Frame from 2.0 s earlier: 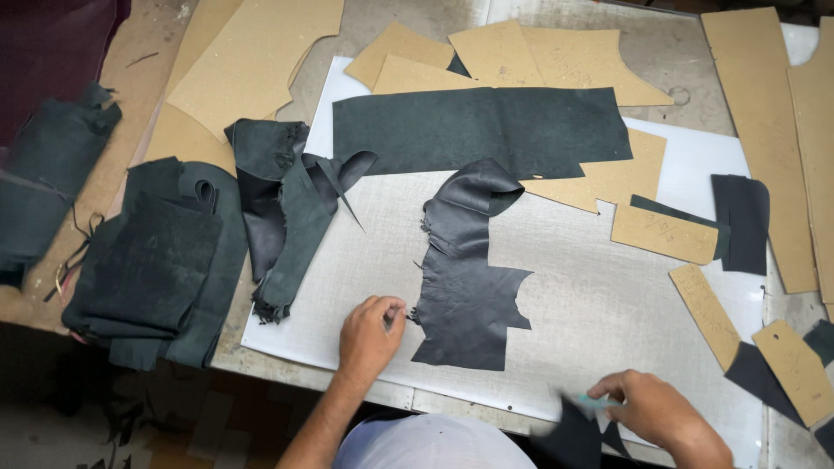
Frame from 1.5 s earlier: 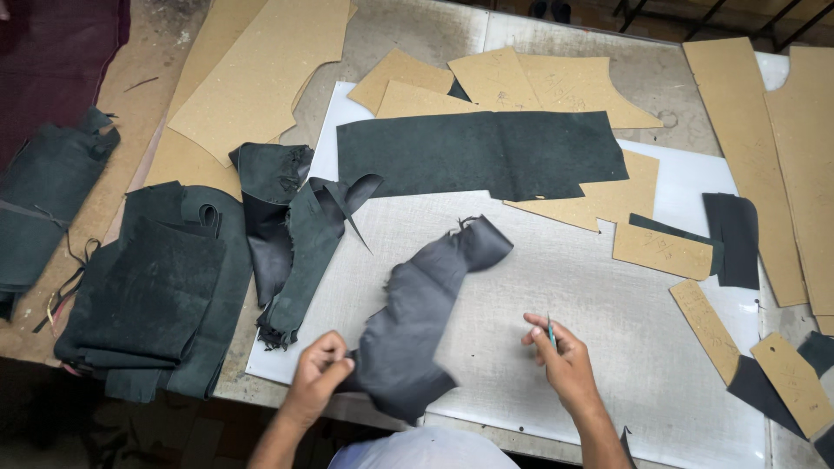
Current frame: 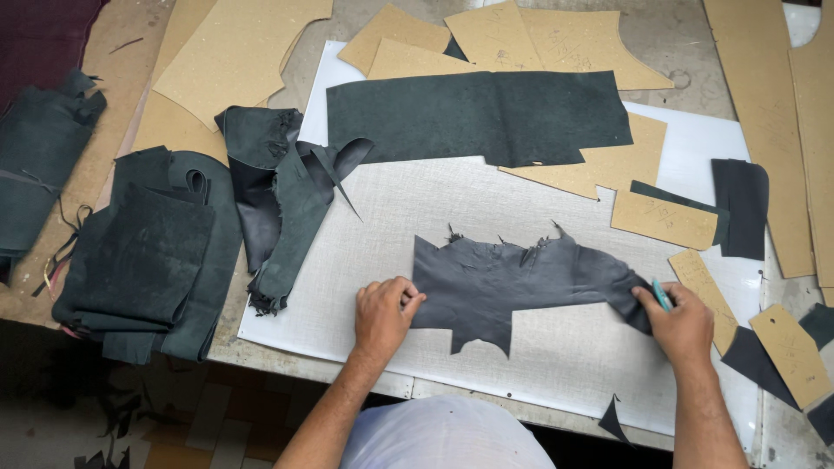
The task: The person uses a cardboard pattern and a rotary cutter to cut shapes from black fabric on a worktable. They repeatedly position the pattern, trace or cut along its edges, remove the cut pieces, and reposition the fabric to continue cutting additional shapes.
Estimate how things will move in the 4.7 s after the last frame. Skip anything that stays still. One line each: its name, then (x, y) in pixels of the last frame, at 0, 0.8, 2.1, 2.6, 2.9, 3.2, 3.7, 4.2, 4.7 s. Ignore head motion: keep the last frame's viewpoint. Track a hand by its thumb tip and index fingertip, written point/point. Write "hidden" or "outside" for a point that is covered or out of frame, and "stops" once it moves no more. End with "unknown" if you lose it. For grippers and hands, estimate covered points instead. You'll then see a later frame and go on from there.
teal-handled cutter: (661, 294) (687, 363) (549, 348) (537, 350) (540, 351) (539, 350) (440, 290) (478, 210) (500, 256)
ragged black leather piece: (521, 278) (523, 283) (556, 272) stops
five-sided cardboard pattern with hole: (792, 354) (792, 354) (484, 314) (475, 304) stops
left hand: (425, 300)/(413, 298) (477, 321)/(486, 284) (434, 314)/(431, 288) (433, 317)/(434, 310) (433, 317)/(434, 310) (434, 318)/(434, 308) (473, 333)/(475, 317) stops
right hand: (632, 291)/(649, 295) (675, 332)/(666, 319) (520, 342)/(533, 325) (512, 345)/(516, 330) (514, 346)/(517, 331) (517, 349)/(519, 332) (457, 294)/(446, 283) (462, 260)/(438, 260) (464, 273)/(458, 265)

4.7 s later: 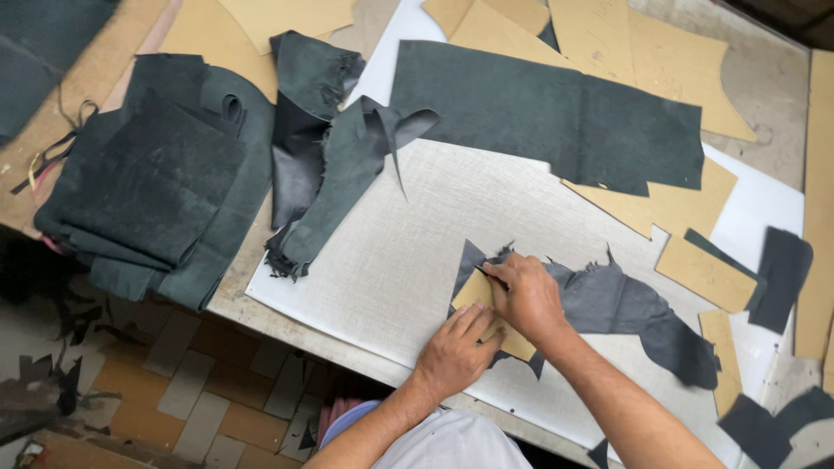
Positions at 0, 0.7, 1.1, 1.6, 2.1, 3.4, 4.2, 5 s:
teal-handled cutter: (538, 272) (550, 341) (523, 409) hidden hidden (552, 400) (706, 376) outside
ragged black leather piece: (602, 300) (602, 300) (602, 300) (602, 300) (602, 300) (602, 300) (611, 315) (569, 334)
five-sided cardboard pattern with hole: (493, 315) (493, 315) (493, 315) (493, 315) (493, 315) (506, 377) (451, 206) (451, 206)
five-sided black leather cutout: (753, 427) (753, 427) (753, 427) (753, 427) (753, 427) (753, 427) (753, 427) (792, 455)
five-sided black leather cutout: hidden hidden hidden hidden hidden (508, 359) (439, 184) (439, 184)
left hand: (494, 345)/(499, 330) (497, 348)/(533, 332) (495, 344)/(532, 332) (501, 306)/(536, 318) (494, 314)/(531, 321) (477, 367)/(482, 357) (515, 261)/(500, 258) (469, 279)/(475, 263)
right hand: (494, 280)/(490, 270) (544, 346)/(554, 334) (515, 405)/(525, 390) (469, 343)/(472, 328) (500, 371)/(498, 357) (522, 394)/(514, 370) (671, 356)/(670, 358) (803, 453)/(822, 466)

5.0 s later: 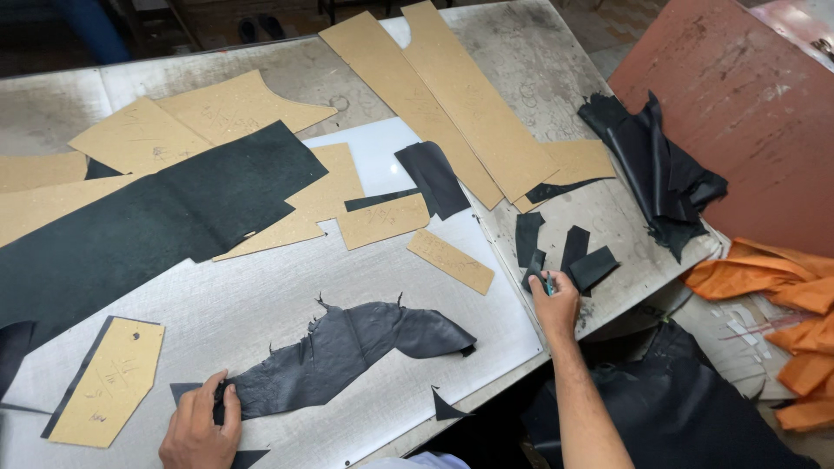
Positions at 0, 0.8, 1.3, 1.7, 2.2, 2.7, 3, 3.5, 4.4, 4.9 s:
teal-handled cutter: (549, 284) (457, 308) (446, 301) (456, 301) (511, 306) (512, 284) (501, 276) (479, 320) (490, 345) (457, 328)
ragged black leather piece: (341, 349) (326, 356) (335, 348) (339, 344) (346, 345) (336, 353) stops
narrow rectangular cardboard pattern: (451, 261) (451, 261) (451, 261) (451, 261) (451, 261) (451, 261) (450, 259) (425, 327) stops
five-sided black leather cutout: (534, 270) (179, 350) (172, 359) stops
left hand: (233, 393)/(224, 375) (182, 381)/(170, 356) (302, 384)/(286, 359) (391, 367)/(382, 330) (403, 337)/(398, 299) (424, 384)/(399, 327) (371, 377)/(342, 338) (383, 353)/(384, 331) (385, 347)/(384, 328) (457, 375)/(440, 335)
right hand: (527, 268)/(540, 264) (429, 311)/(424, 300) (423, 319)/(439, 312) (437, 319)/(444, 307) (482, 309)/(489, 307) (487, 283)/(494, 280) (474, 286)/(491, 271) (456, 320)/(458, 310) (476, 345)/(474, 333) (394, 315)/(385, 310)

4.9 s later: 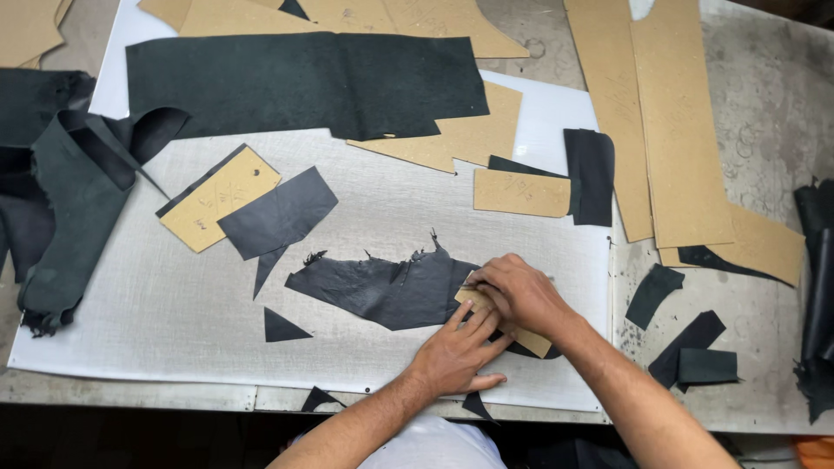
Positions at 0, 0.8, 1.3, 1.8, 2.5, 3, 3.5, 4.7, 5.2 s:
teal-handled cutter: (529, 337) (494, 279) (587, 368) (552, 356) (570, 406) (495, 353) hidden (602, 368) (489, 318)
narrow rectangular cardboard pattern: (503, 319) (503, 319) (503, 319) (503, 319) (503, 319) (503, 319) (503, 319) (154, 267) (378, 299)
left hand: (506, 381)/(509, 334) (506, 389)/(506, 337) (503, 386)/(509, 331) (496, 379)/(529, 344) (465, 321)/(483, 307) (471, 294)/(471, 287) (473, 293)/(481, 296) (166, 310)/(153, 293) (330, 306)/(350, 305)
right hand: (480, 289)/(474, 279) (487, 284)/(483, 275) (572, 355)/(575, 341) (549, 349)/(556, 345) (569, 412)/(567, 402) (487, 353)/(488, 335) (475, 322)/(467, 313) (602, 333)/(596, 325) (462, 321)/(466, 294)

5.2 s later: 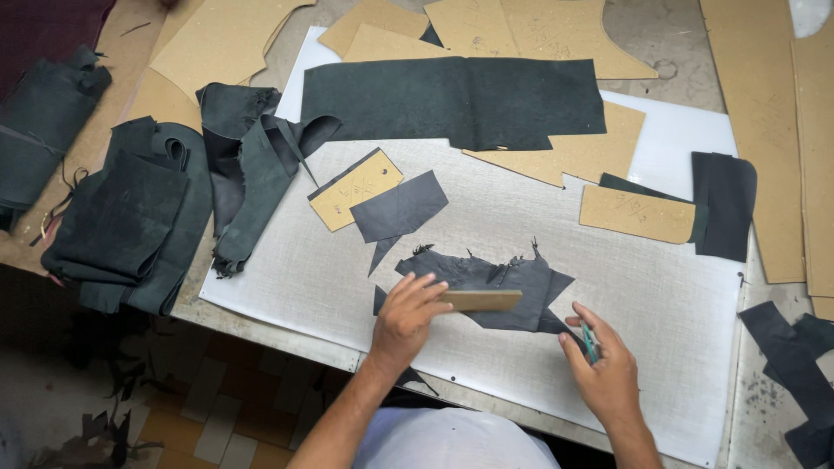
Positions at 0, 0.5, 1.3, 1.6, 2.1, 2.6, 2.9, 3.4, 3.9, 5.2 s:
teal-handled cutter: (589, 341) (515, 340) (542, 336) (564, 351) (555, 341) (570, 346) (579, 350) hidden hidden (547, 377)
narrow rectangular cardboard pattern: (477, 301) (493, 314) (492, 304) (497, 300) stops
left hand: (433, 299)/(451, 301) (413, 278)/(397, 265) (443, 306)/(448, 281) (439, 303)/(453, 285) (442, 301)/(452, 285) (468, 288)/(486, 286) (461, 294)/(482, 287) (506, 377)/(507, 320) (508, 376)/(508, 319) (508, 364)/(525, 336)
right hand: (559, 339)/(566, 313) (501, 340)/(500, 314) (525, 324)/(533, 309) (550, 337)/(556, 326) (545, 339)/(555, 319) (464, 312)/(457, 302) (585, 360)/(580, 350) (465, 288)/(455, 282) (487, 256)/(471, 251) (542, 371)/(548, 359)

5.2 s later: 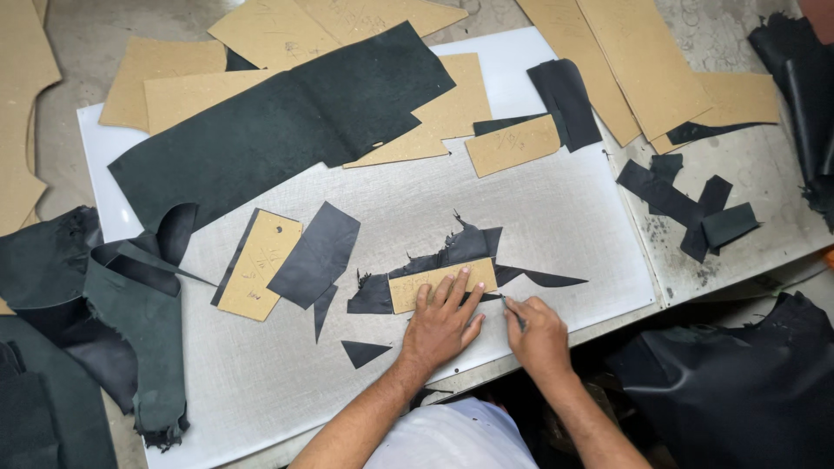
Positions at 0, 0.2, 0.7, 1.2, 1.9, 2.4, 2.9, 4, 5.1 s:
teal-handled cutter: (513, 314) (545, 286) (551, 292) (745, 230) (638, 187) (653, 225) hidden (558, 263) hidden
ragged black leather piece: (437, 261) (437, 261) (437, 261) (437, 261) (437, 261) (427, 256) (433, 344) hidden hidden
five-sided cardboard pattern with hole: (257, 264) (257, 264) (257, 264) (257, 264) (257, 264) (257, 264) (257, 264) (468, 299) hidden
narrow rectangular cardboard pattern: (442, 284) (444, 316) (448, 329) (454, 285) (454, 289) (641, 216) hidden (722, 199) hidden
five-sided black leather cutout: (314, 254) (314, 254) (314, 254) (314, 254) (314, 254) (314, 254) (314, 254) (538, 251) hidden
five-sided black leather cutout: (235, 257) (235, 257) (235, 257) (235, 257) (235, 257) (235, 257) (235, 257) (466, 237) hidden
folded dark green leather strip: (728, 224) (728, 224) (728, 224) (734, 204) (655, 177) hidden hidden hidden hidden
rectangular black leather strip: (654, 191) (654, 191) (654, 191) (654, 191) (623, 188) (601, 211) hidden (692, 197) hidden
left hand: (479, 323)/(478, 291) (478, 327)/(481, 306) (482, 349)/(471, 312) (453, 308)/(438, 277) (454, 286)/(439, 273) (526, 234)/(505, 205) (384, 356)/(371, 335) (465, 279)/(461, 281) (389, 337)/(388, 317)
right hand: (508, 312)/(506, 299) (543, 291)/(541, 282) (534, 304)/(536, 292) (717, 216)/(727, 212) (620, 198)/(640, 192) (621, 235)/(626, 228) (586, 222)/(587, 205) (537, 251)/(530, 249) (441, 242)/(436, 245)

